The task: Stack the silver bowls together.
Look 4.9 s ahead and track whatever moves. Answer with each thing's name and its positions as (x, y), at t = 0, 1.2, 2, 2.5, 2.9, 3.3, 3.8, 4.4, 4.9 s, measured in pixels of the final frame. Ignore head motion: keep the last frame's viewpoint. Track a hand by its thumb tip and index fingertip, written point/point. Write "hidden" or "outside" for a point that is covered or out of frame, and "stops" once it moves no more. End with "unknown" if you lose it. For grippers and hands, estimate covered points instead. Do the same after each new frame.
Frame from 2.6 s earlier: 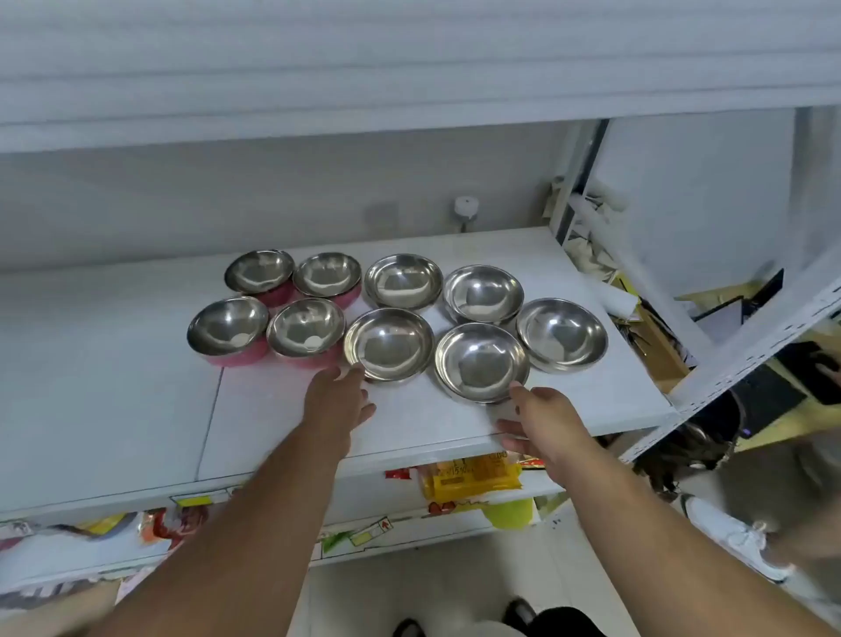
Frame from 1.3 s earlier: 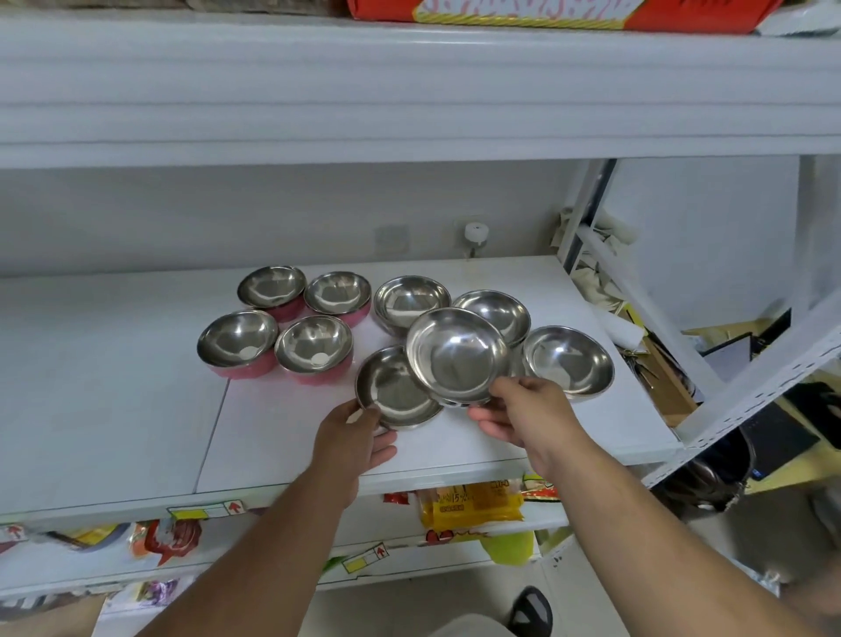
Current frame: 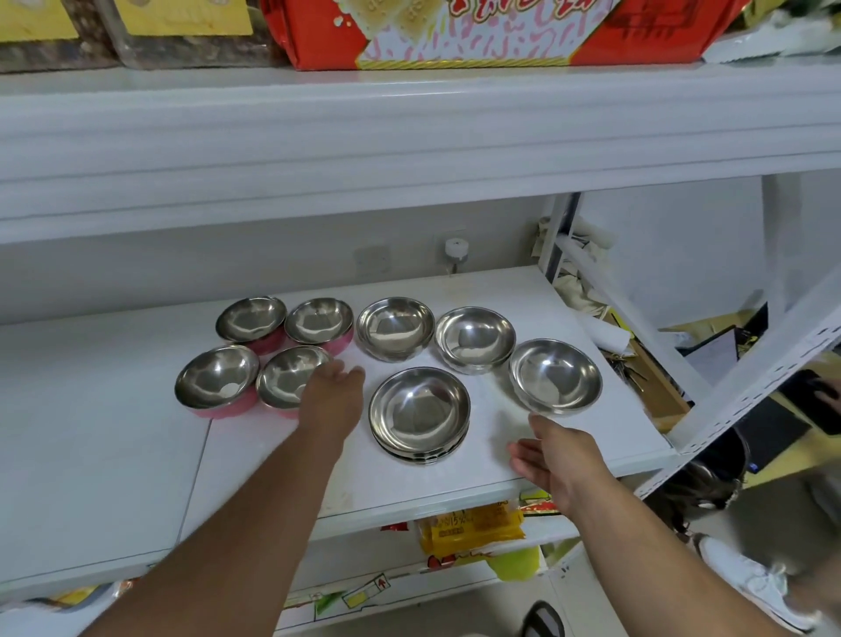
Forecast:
silver steel bowl: (394, 327) (394, 327) (394, 322) (383, 319) (395, 379) (411, 395) (414, 404) stops
silver steel bowl: (474, 338) (474, 338) (474, 331) (494, 313) (500, 332) (491, 335) (444, 365) (418, 394) (419, 394)
left hand: (359, 370)/(350, 359) (380, 342)/(384, 360) (384, 342)/(385, 350) (357, 341)/(364, 345) (355, 401)/(359, 402) (369, 413)/(377, 420) (371, 406)/(374, 408) (361, 413)/(371, 420) (365, 385)/(368, 373)
right hand: (528, 418)/(525, 430) (476, 360)/(465, 368) (472, 364)/(462, 356) (508, 346)/(497, 347) (525, 367)/(513, 367) (519, 370)/(511, 374) (479, 393)/(471, 405) (456, 410)/(455, 426) (489, 401)/(490, 414)

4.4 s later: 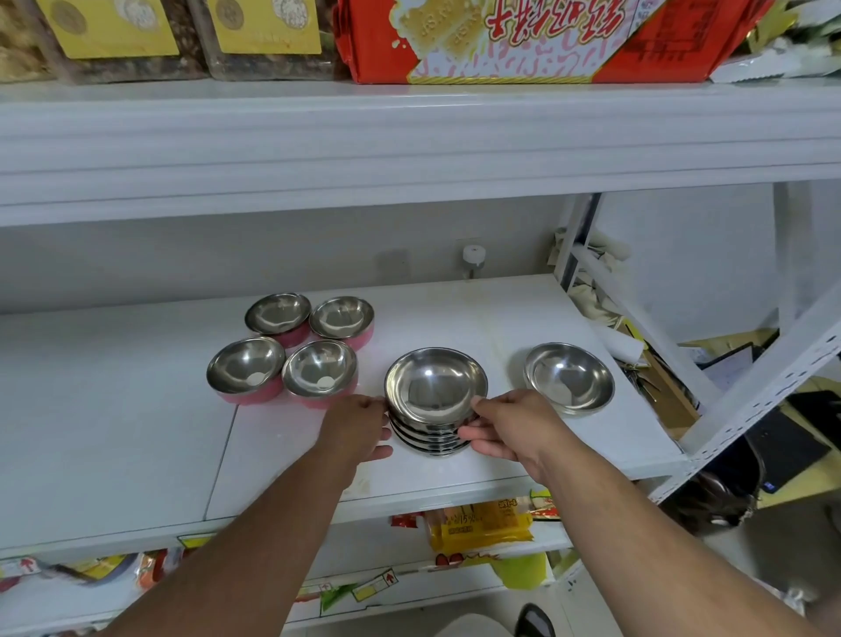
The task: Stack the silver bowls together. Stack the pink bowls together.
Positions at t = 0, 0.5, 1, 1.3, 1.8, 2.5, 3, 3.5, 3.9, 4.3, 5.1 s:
silver steel bowl: (432, 418) (432, 418) (432, 418) (432, 418) (432, 418) (432, 418) (432, 418) (432, 418) (438, 416) (464, 386) (472, 369)
silver steel bowl: (432, 408) (432, 408) (432, 408) (432, 408) (432, 408) (432, 408) (432, 408) (432, 408) (438, 407) (463, 376) (474, 360)
silver steel bowl: (434, 398) (434, 398) (434, 398) (434, 398) (434, 398) (434, 398) (434, 398) (434, 398) (438, 398) (463, 367) (474, 350)
silver steel bowl: (436, 386) (438, 387) (438, 387) (438, 387) (438, 387) (438, 387) (438, 387) (438, 387) (438, 388) (464, 357) (476, 341)
silver steel bowl: (568, 377) (568, 377) (568, 377) (580, 376) (573, 375) (516, 320) (434, 369) (437, 379) (438, 378) (464, 347) (477, 331)
left hand: (382, 402)/(391, 409) (389, 372)/(392, 362) (559, 409)/(551, 393) (551, 384)/(540, 378) (543, 385)/(541, 388) (462, 341)/(479, 321) (372, 382)/(402, 374) (378, 407)/(377, 391) (394, 397)/(411, 390) (421, 366)/(443, 361) (406, 378)/(402, 366)
right hand: (473, 401)/(472, 416) (505, 394)/(506, 408) (615, 401)/(605, 403) (629, 389)/(632, 382) (620, 379)/(600, 379) (572, 337)/(562, 314) (491, 377)/(473, 360) (500, 392)/(504, 387) (494, 385)/(472, 396) (513, 357)/(490, 366) (493, 394)/(478, 404)

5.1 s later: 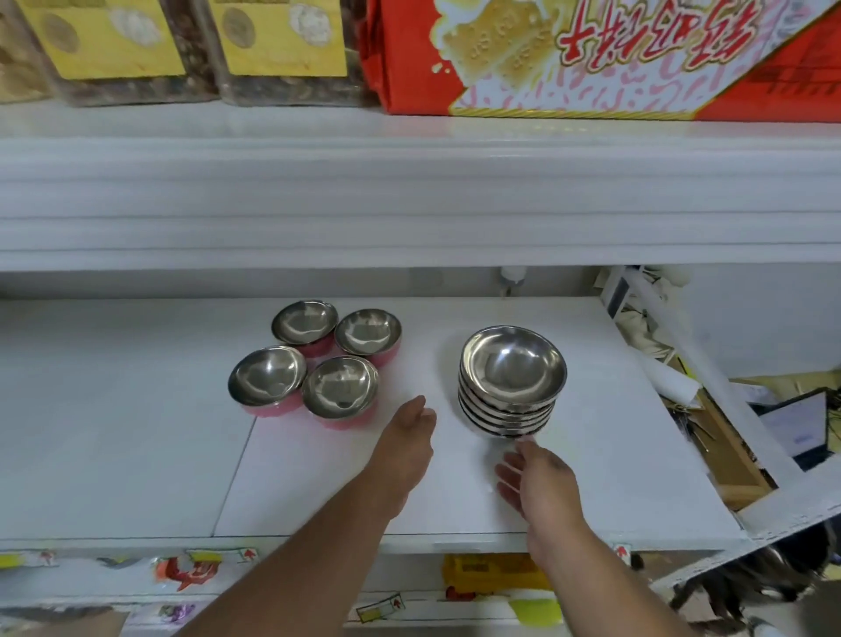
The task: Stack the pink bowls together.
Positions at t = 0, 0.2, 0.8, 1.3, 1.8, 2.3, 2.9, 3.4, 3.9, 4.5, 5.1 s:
pink bowl with steel interior: (268, 380) (268, 380) (268, 380) (269, 379) (289, 392) (311, 413) stops
pink bowl with steel interior: (340, 390) (340, 390) (340, 390) (345, 390) (353, 360) (321, 389) (318, 399) stops
pink bowl with steel interior: (305, 326) (305, 326) (305, 326) (305, 326) (305, 326) (305, 326) (305, 326) (304, 329) (282, 322) (292, 372) (286, 387)
pink bowl with steel interior: (368, 335) (368, 335) (368, 335) (368, 335) (368, 335) (368, 335) (368, 335) (369, 337) (374, 327) (368, 316) (307, 356)
left hand: (430, 413)/(426, 396) (374, 435)/(384, 420) (227, 409)/(228, 412) (242, 394)/(249, 394) (255, 404)/(264, 399) (270, 419)/(286, 412) (259, 357)/(256, 361) (284, 342)/(288, 346) (251, 336)/(256, 336) (247, 362)/(254, 377) (247, 361)/(257, 390)
right hand: (525, 442)/(506, 450) (437, 429)/(426, 432) (350, 407)/(338, 415) (354, 414)/(344, 417) (356, 384)/(354, 394) (330, 405)/(322, 410) (365, 358)/(366, 374) (371, 358)/(362, 362) (378, 351)/(369, 354) (372, 343)/(374, 349) (322, 372)/(321, 386)

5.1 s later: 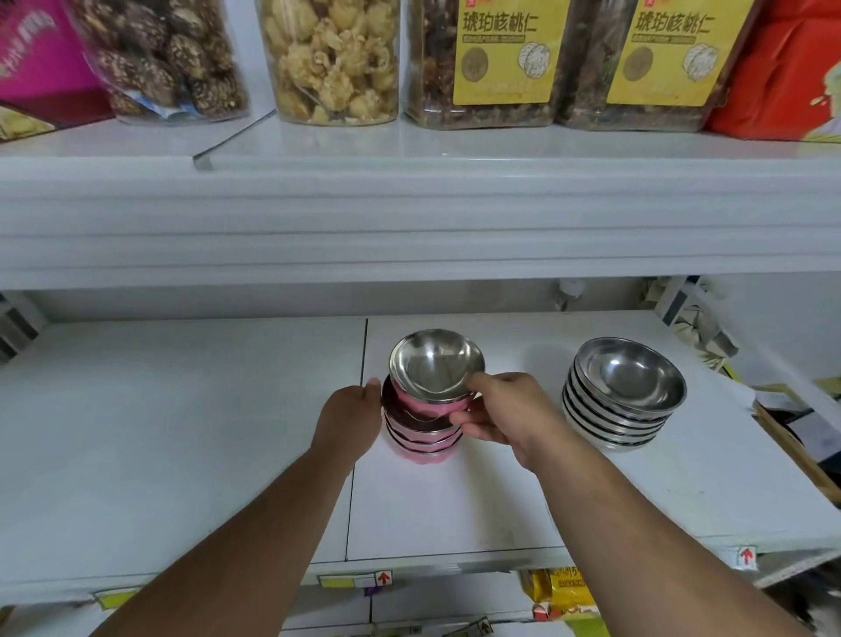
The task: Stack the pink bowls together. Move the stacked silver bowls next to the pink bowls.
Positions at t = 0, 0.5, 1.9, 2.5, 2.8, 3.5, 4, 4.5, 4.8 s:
pink bowl with steel interior: (422, 428) (422, 428) (312, 405) (306, 406) (309, 401) (312, 372) stops
pink bowl with steel interior: (422, 415) (422, 415) (312, 392) (304, 393) (307, 389) (308, 360) stops
pink bowl with steel interior: (420, 401) (420, 401) (302, 377) (294, 378) (298, 374) (304, 347) stops
pink bowl with steel interior: (436, 370) (425, 385) (301, 360) (292, 362) (295, 357) (298, 334) (300, 328) stops
left hand: (374, 377)/(375, 407) (377, 402)/(380, 407) (264, 388)/(288, 387) (259, 421)/(265, 404) (264, 417)/(279, 398) (273, 387)/(275, 373) (337, 440)/(330, 407) (462, 490)/(442, 446) (510, 504)/(488, 455)
right hand: (472, 385)/(465, 399) (483, 397)/(467, 418) (340, 379)/(314, 391) (334, 420)/(322, 428) (333, 405)/(331, 418) (336, 379)/(326, 398) (373, 425)/(387, 402) (493, 474)/(496, 436) (553, 497)/(557, 456)

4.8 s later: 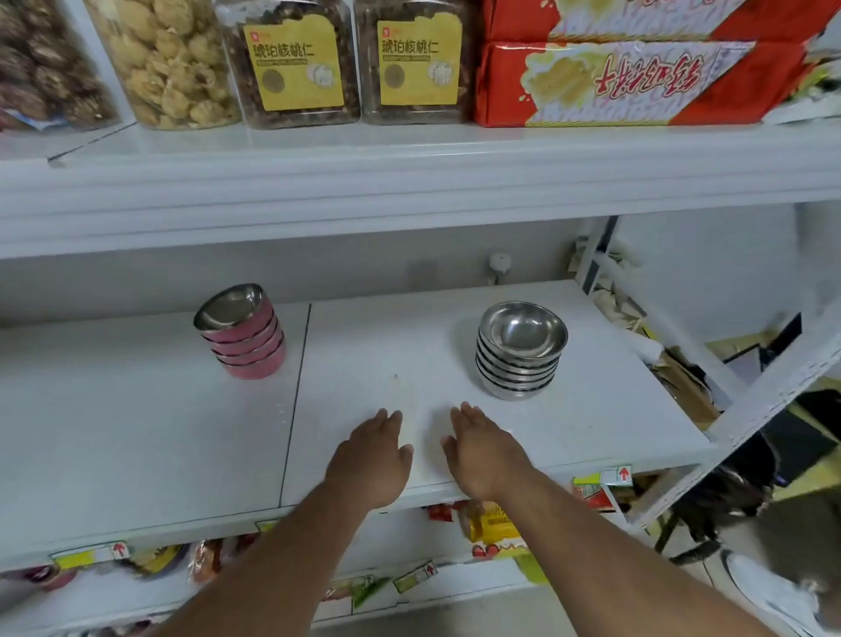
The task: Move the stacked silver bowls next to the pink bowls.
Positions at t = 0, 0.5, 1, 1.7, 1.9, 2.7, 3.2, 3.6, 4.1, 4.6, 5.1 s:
silver steel bowl: (514, 366) (514, 366) (514, 366) (470, 377) (427, 391) (343, 394) (329, 384) (328, 384) (328, 383) (324, 382) (324, 364)
silver steel bowl: (515, 359) (515, 359) (515, 359) (470, 368) (427, 381) (341, 385) (326, 375) (325, 375) (326, 374) (321, 373) (322, 355)
silver steel bowl: (518, 349) (518, 349) (518, 349) (469, 359) (426, 373) (338, 376) (325, 366) (323, 366) (323, 366) (319, 365) (320, 347)
silver steel bowl: (519, 341) (519, 341) (519, 341) (469, 351) (425, 364) (337, 366) (323, 357) (321, 358) (322, 357) (317, 357) (318, 339)
silver steel bowl: (522, 332) (522, 332) (522, 332) (469, 341) (424, 353) (335, 356) (322, 347) (319, 348) (320, 349) (316, 347) (317, 330)
left hand: (409, 442)/(396, 406) (488, 416)/(467, 389) (482, 351)/(471, 359) (434, 364)/(441, 362) (381, 382)/(391, 376) (286, 387)/(304, 379) (275, 373)/(298, 370) (274, 374)/(292, 371) (275, 376)/(292, 371) (286, 389)/(292, 373) (290, 365)/(293, 353)
right hand: (446, 433)/(456, 403) (544, 421)/(549, 401) (573, 343)/(555, 362) (518, 352)/(496, 356) (476, 366)/(455, 372) (388, 364)/(370, 373) (370, 356)/(352, 363) (364, 357)/(349, 366) (364, 364)/(348, 365) (347, 383)/(334, 374) (348, 359)/(334, 355)

